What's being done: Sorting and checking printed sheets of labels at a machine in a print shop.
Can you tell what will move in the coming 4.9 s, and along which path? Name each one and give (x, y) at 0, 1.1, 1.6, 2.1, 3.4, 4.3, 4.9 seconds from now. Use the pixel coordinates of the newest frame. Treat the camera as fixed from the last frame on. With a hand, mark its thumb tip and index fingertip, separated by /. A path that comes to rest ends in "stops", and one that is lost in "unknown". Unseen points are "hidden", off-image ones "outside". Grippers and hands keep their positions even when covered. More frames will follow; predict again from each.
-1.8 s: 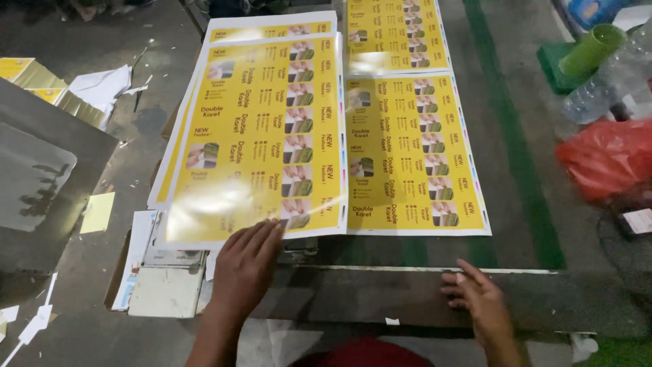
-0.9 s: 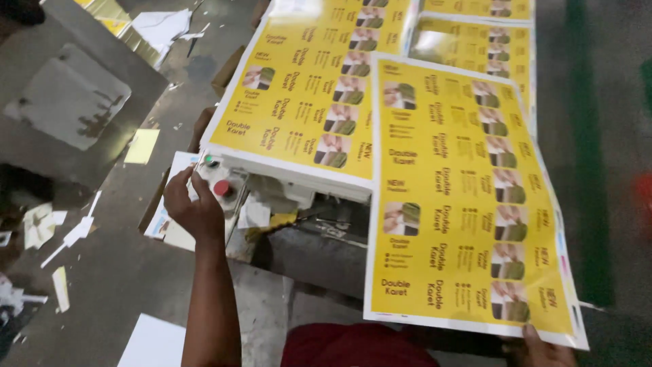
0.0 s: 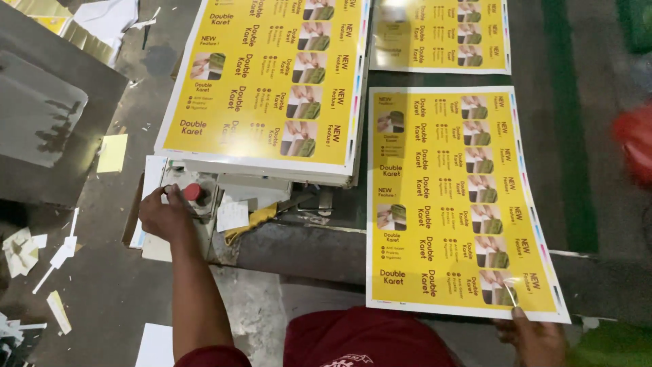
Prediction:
yellow printed label sheet: (453, 199) (513, 109) (513, 109) (513, 109) (513, 109) (513, 109) hidden
yellow printed label sheet: (270, 71) (275, 84) (370, 154) (443, 190) (474, 22) stops
yellow printed label sheet: hidden hidden (248, 74) (248, 74) (295, 114) (435, 189) (451, 197)
yellow printed label sheet: hidden hidden hidden hidden hidden (268, 72) (279, 88)
left hand: (172, 187)/(165, 191) (293, 210)/(291, 184) (409, 299)/(408, 270) (309, 187)/(284, 154) (319, 227)/(322, 212) (318, 189)/(293, 155) (298, 203)/(300, 182)
right hand: (520, 314)/(521, 307) (473, 250)/(473, 234) (444, 264)/(435, 252) (515, 297)/(513, 287) (482, 246)/(484, 232) (516, 297)/(510, 291) (513, 302)/(510, 297)

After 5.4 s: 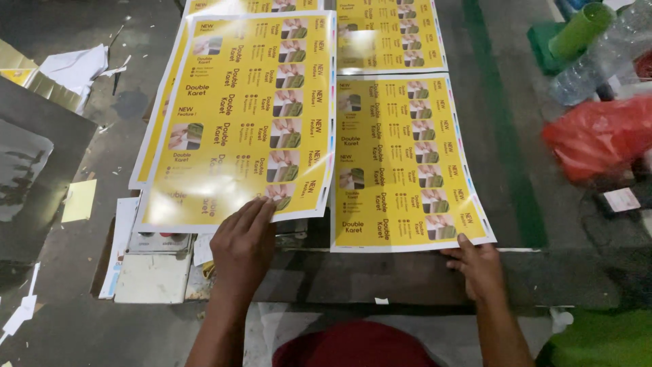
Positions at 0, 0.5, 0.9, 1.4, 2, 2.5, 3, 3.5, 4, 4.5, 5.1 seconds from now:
yellow printed label sheet: (402, 160) (382, 22) (382, 22) (382, 22) (382, 22) (382, 22) (382, 22) (382, 22) hidden hidden hidden
yellow printed label sheet: (247, 117) (294, 154) (350, 171) (418, 203) (402, 187) (387, 59) stops
yellow printed label sheet: hidden (234, 97) (234, 97) (234, 97) (248, 107) (243, 119) (327, 172) (397, 195) (422, 198) (416, 195) (396, 149)
yellow printed label sheet: hidden hidden hidden hidden hidden hidden (217, 115) (217, 115) (243, 94) (253, 96) (244, 112)
left hand: (267, 219)/(270, 202) (348, 259)/(349, 237) (345, 256)/(332, 223) (296, 214)/(263, 180) (273, 208)/(271, 193) (276, 223)/(277, 208) (387, 297)/(384, 273) (289, 206)/(264, 174) (270, 209)/(269, 190) (267, 210)/(269, 192) (269, 213)/(270, 202)
right hand: (464, 240)/(463, 237) (411, 276)/(406, 250) (453, 270)/(447, 259) (509, 302)/(506, 293) (482, 290)/(479, 290) (471, 257)/(476, 244) (410, 284)/(402, 275) (485, 294)/(480, 288) (496, 303)/(494, 298) (487, 302)/(484, 292) (460, 224)/(457, 224)

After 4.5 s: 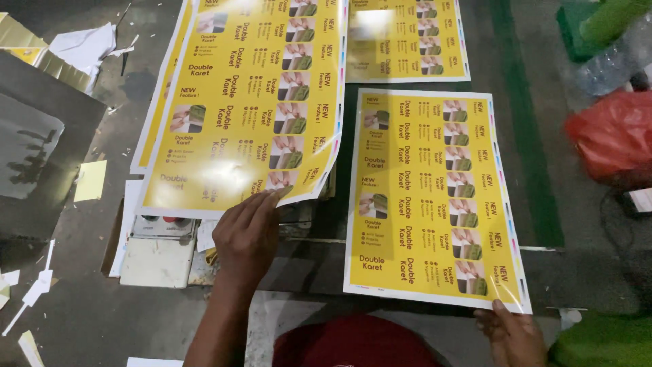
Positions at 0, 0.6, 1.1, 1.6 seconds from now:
yellow printed label sheet: (430, 194) (410, 144) (441, 102) (441, 102)
yellow printed label sheet: (255, 100) (243, 120) (386, 208) (476, 185)
left hand: (273, 210)/(276, 192) (275, 213)/(277, 203) (385, 274)/(386, 260) (404, 277)/(404, 259)
right hand: (501, 305)/(498, 294) (476, 224)/(472, 223) (408, 286)/(402, 261) (450, 257)/(443, 244)

